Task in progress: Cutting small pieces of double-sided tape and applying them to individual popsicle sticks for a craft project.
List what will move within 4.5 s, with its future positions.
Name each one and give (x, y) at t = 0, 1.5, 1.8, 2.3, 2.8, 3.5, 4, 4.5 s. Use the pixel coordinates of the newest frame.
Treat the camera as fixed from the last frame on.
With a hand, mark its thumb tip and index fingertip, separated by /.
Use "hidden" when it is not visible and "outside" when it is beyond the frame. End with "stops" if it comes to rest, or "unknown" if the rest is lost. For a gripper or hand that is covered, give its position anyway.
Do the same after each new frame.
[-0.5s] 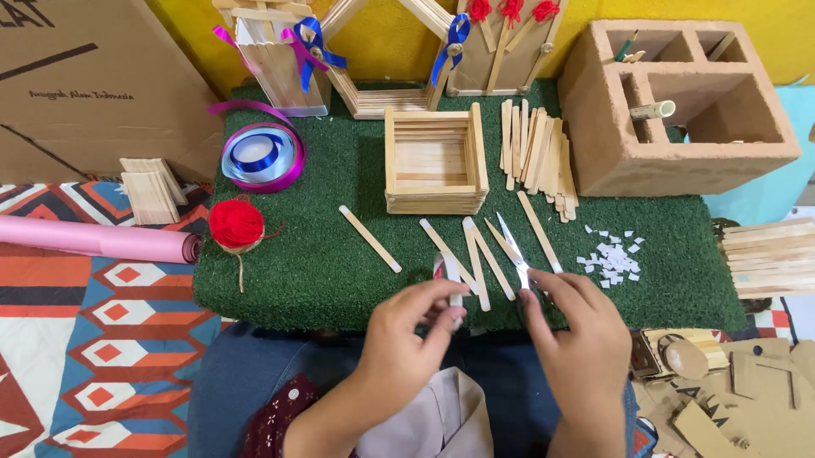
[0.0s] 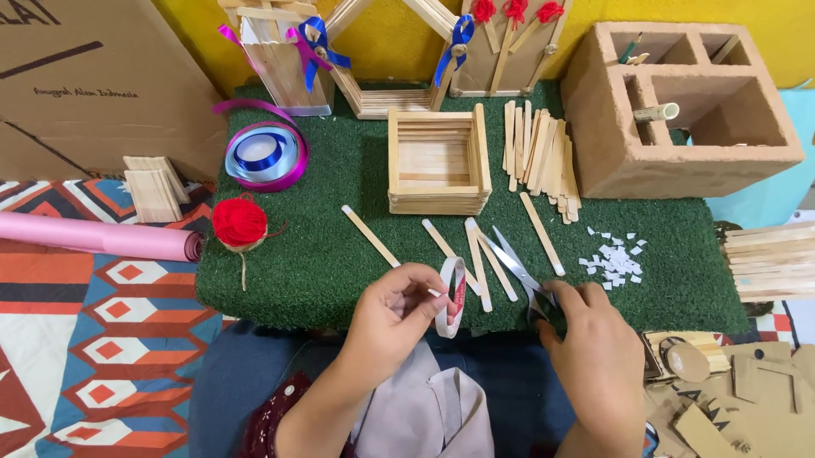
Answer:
black-handled scissors: (528, 282) (517, 350) (517, 350) (520, 354) (515, 350) (532, 279) (524, 278) (524, 278)
roll of double-sided tape: (450, 298) (457, 356) (458, 357) (458, 357) (460, 356) (461, 342) (482, 361) (482, 333)
left hand: (444, 307)/(444, 292) (460, 360)/(479, 330) (459, 362)/(478, 332) (461, 362)/(477, 337) (459, 370)/(479, 342) (446, 340)/(464, 279) (484, 365)/(501, 309) (479, 343)/(460, 244)
right hand: (547, 331)/(549, 289) (522, 413)/(522, 356) (522, 416)/(522, 358) (543, 396)/(525, 357) (517, 412)/(525, 348) (550, 326)/(561, 293) (504, 331)/(513, 313) (559, 305)/(557, 297)

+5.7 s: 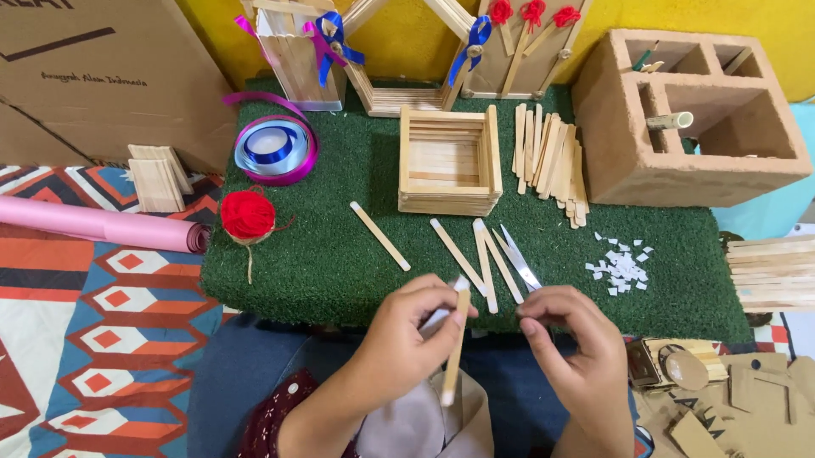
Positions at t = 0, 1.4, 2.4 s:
roll of double-sided tape: (439, 316) hidden (431, 288)
wooden popsicle stick: (456, 343) (479, 326) (473, 317)
left hand: (461, 319)/(473, 318) (473, 347)/(477, 346) (469, 329)/(467, 331)
right hand: (523, 326)/(525, 316) (494, 346)/(490, 328) (485, 347)/(483, 315)

